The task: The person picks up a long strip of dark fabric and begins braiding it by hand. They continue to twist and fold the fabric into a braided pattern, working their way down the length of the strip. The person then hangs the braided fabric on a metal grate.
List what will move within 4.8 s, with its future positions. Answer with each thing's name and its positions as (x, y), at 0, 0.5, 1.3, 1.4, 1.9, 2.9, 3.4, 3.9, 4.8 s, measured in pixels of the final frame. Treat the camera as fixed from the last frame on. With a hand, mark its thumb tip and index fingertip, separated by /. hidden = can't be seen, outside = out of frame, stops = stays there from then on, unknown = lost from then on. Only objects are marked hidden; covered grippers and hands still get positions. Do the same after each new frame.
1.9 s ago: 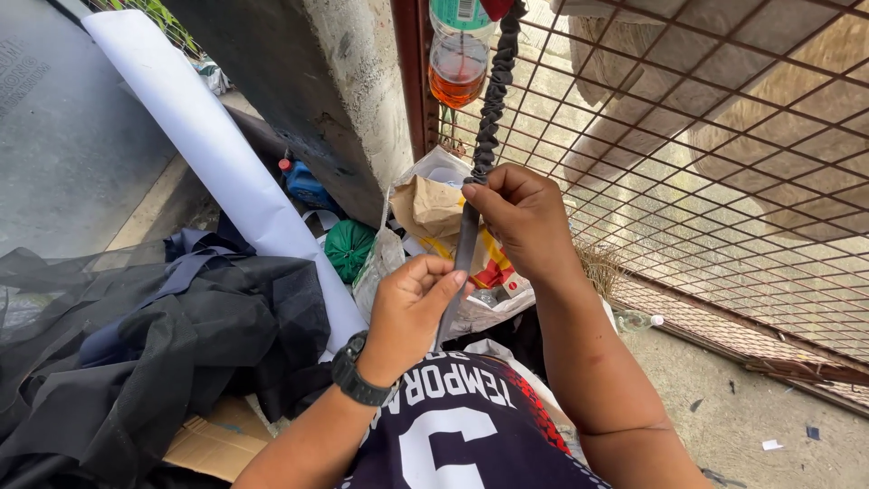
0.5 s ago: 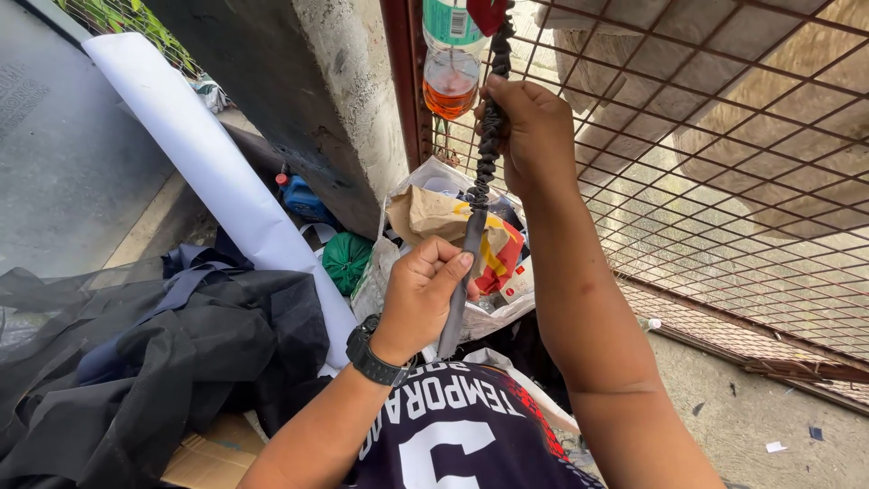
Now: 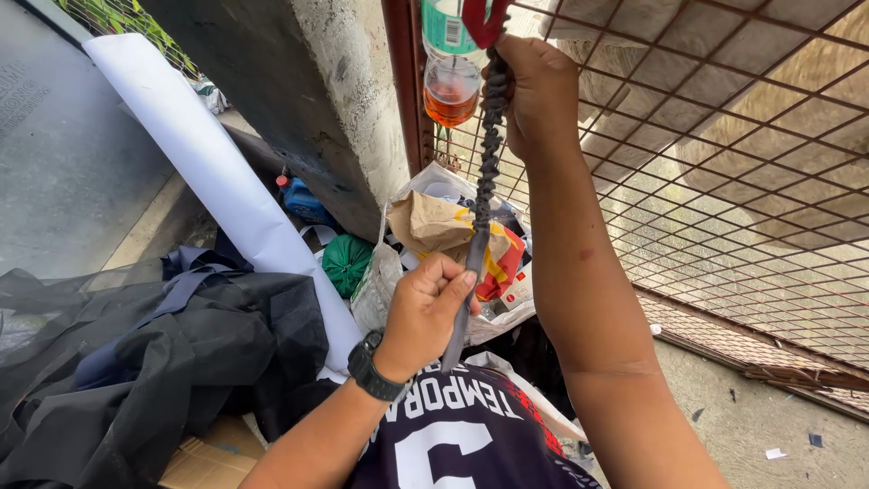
long dark gray fabric strip: (485, 187) (487, 184) (499, 189) (495, 189) (493, 187) (510, 157) (506, 179) (508, 169) (525, 202)
left hand: (470, 277)/(468, 290) (471, 278)/(469, 289) (479, 278)/(481, 291) (476, 279)/(478, 292) (475, 280)/(477, 293) (493, 284)/(494, 296) (503, 278)/(506, 288) (503, 253)/(510, 263) (527, 280)/(535, 297)
right hand: (497, 39)/(497, 59) (502, 39)/(494, 60) (504, 73)/(496, 92) (506, 71)/(493, 94) (503, 126)/(483, 147) (493, 192)/(486, 205) (494, 241)/(506, 252) (495, 234)/(506, 246) (508, 161)/(515, 178)

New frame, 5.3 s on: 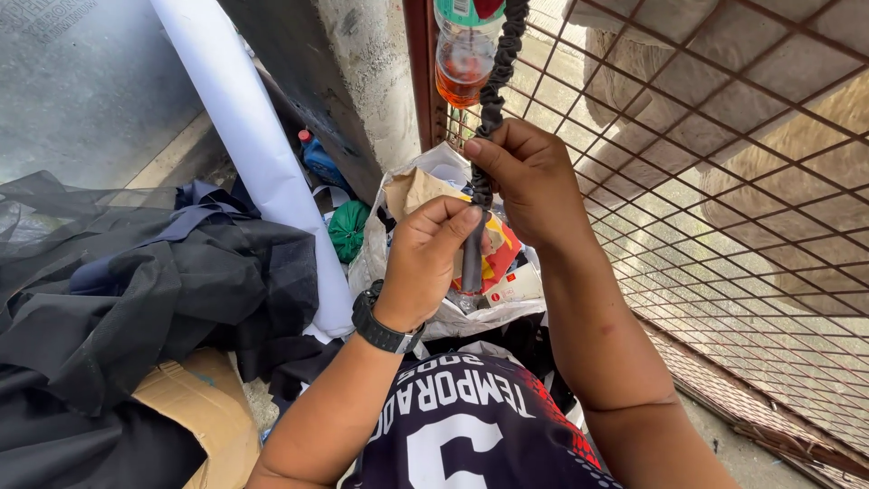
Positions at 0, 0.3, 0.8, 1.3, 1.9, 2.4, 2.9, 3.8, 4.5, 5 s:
long dark gray fabric strip: (485, 133) (486, 150) (487, 155) (493, 140) (505, 158) (515, 163) (521, 167) (515, 171) (505, 164) (499, 168)
left hand: (476, 211)/(485, 227) (468, 219)/(483, 229) (469, 284)/(470, 285) (476, 259)/(485, 260) (485, 281)/(491, 278) (498, 283)/(501, 286) (503, 290)/(506, 297) (492, 303)/(497, 314) (476, 305)/(479, 330) (470, 302)/(475, 324)
right hand: (473, 144)/(482, 164) (470, 191)/(480, 212) (473, 187)/(478, 214) (478, 186)/(475, 211) (501, 188)/(489, 212) (511, 190)/(496, 213) (521, 187)/(503, 209) (513, 198)/(495, 220) (497, 304)/(476, 297) (486, 304)/(471, 294)

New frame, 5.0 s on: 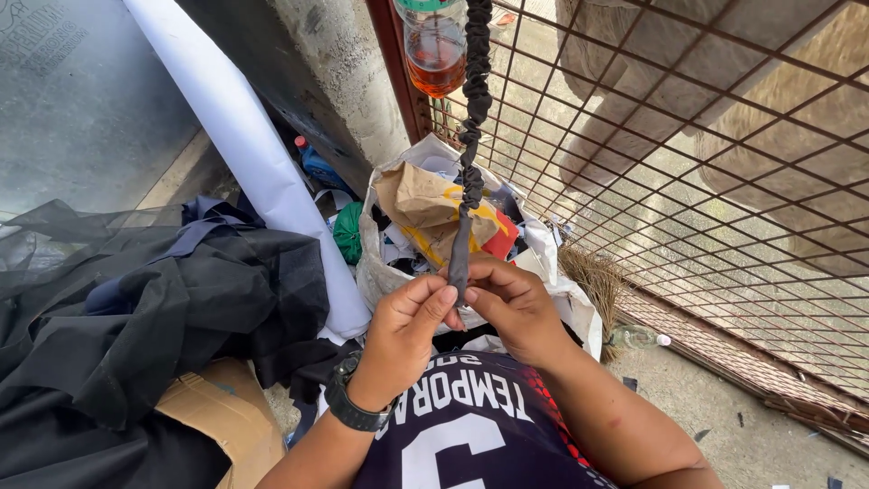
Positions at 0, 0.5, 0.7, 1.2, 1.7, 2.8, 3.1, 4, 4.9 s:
long dark gray fabric strip: (468, 152) (470, 144) (469, 143) (469, 140) (464, 148) (447, 149) (448, 148) (449, 146) (456, 130)
left hand: (449, 292)/(457, 313) (445, 289)/(456, 308) (446, 289)/(455, 312) (454, 294)/(461, 301) (449, 301)/(448, 308) (427, 289)/(432, 300) (428, 294)/(422, 309) (421, 294)/(435, 306) (433, 298)/(432, 313)
right hand: (466, 292)/(451, 283) (466, 289)/(453, 284) (465, 291)/(452, 284) (464, 290)/(453, 282) (457, 285)/(444, 285) (431, 266)/(430, 275) (427, 258)/(436, 275) (432, 277)/(435, 282) (437, 263)/(442, 279)

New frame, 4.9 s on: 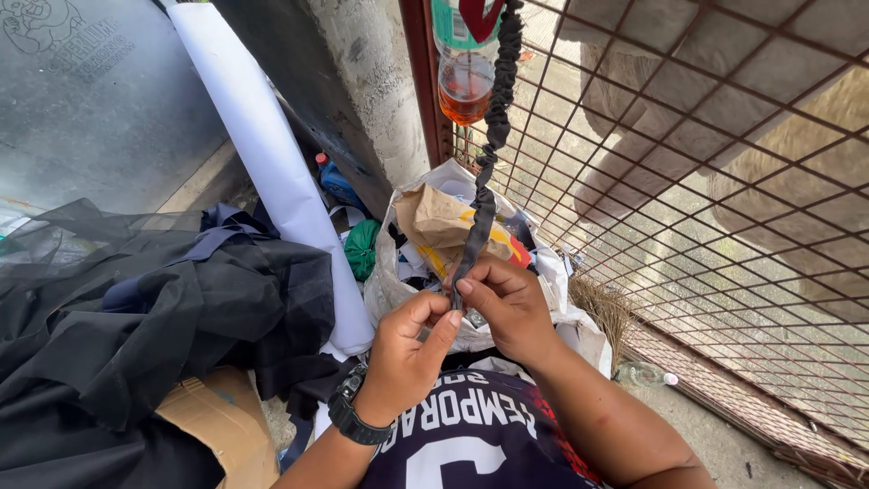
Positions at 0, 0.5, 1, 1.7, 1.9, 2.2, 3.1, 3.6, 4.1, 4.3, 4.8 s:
long dark gray fabric strip: (487, 158) (484, 167) (487, 168) (485, 181) (486, 182) (480, 187) (470, 201) (477, 207) (477, 208) (480, 215) (486, 199)
left hand: (455, 314)/(453, 330) (449, 329)/(449, 343) (450, 321)/(451, 334) (447, 338)/(438, 358) (447, 331)/(447, 346) (443, 340)/(442, 355) (435, 345)/(431, 365) (443, 356)/(434, 376) (446, 353)/(440, 374) (448, 374)/(442, 395) (459, 358)/(443, 385)
right hand: (460, 282)/(463, 297) (455, 319)/(455, 321) (465, 302)/(465, 315) (458, 309)/(456, 320) (457, 307)/(456, 316) (454, 328)/(450, 330) (450, 328)/(448, 339) (449, 327)/(453, 342) (452, 334)/(453, 349) (454, 353)/(454, 370) (460, 326)/(466, 346)

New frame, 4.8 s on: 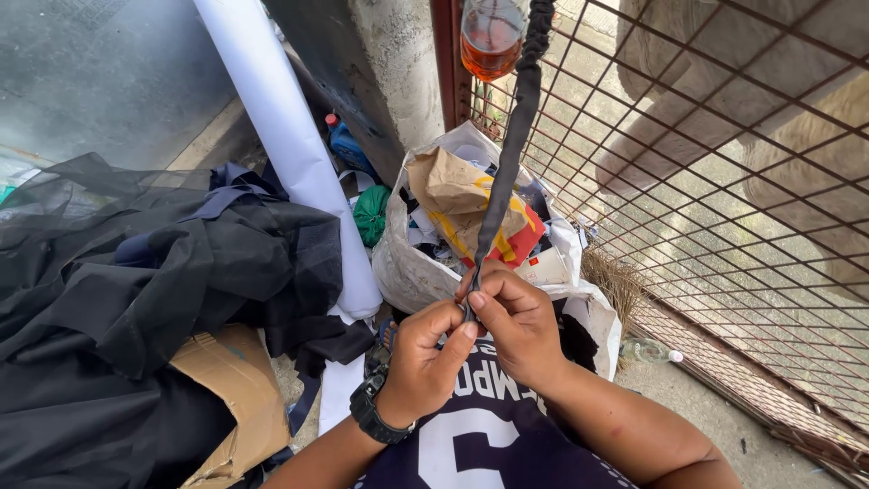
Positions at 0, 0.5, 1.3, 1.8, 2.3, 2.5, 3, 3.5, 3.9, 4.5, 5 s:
long dark gray fabric strip: (509, 160) (503, 190) (493, 191) (472, 219) (459, 213) (456, 222) (448, 250) (447, 243) (446, 259) (452, 246) (452, 256)
left hand: (472, 324)/(454, 350) (464, 353)/(454, 377) (454, 323)/(460, 346) (433, 358)/(420, 387) (420, 341)/(418, 370) (420, 333)/(431, 359) (402, 373)/(412, 401) (404, 361)/(412, 391) (412, 368)/(411, 391) (407, 387)/(411, 413) (412, 378)/(409, 405)
right hand: (474, 292)/(479, 313) (471, 323)/(469, 339) (468, 292)/(460, 315) (441, 344)/(428, 358) (427, 300)/(428, 323) (431, 304)/(420, 321) (423, 349)/(401, 359) (416, 321)/(405, 330) (420, 332)/(410, 345) (427, 341)/(427, 362) (423, 346)/(422, 369)

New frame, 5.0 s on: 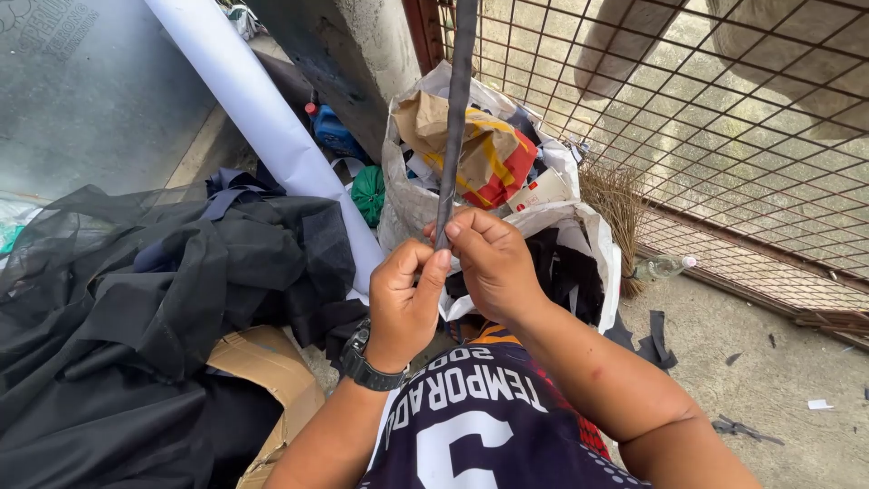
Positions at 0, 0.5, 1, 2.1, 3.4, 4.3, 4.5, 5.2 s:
long dark gray fabric strip: (455, 128) (452, 142) (454, 132) (450, 136) (526, 181) (529, 187) (529, 189) (532, 216)
left hand: (442, 249)/(444, 279) (437, 292)/(430, 319) (435, 269)/(443, 297) (431, 292)/(431, 319) (533, 306)/(542, 333) (541, 334)/(552, 359) (535, 320)/(549, 345) (546, 369)/(561, 392)
right hand: (446, 225)/(449, 246) (443, 277)/(441, 290) (437, 237)/(432, 258) (439, 262)/(442, 284) (535, 279)/(541, 308) (535, 293)/(542, 315) (534, 298)/(542, 321) (534, 328)/(532, 348)

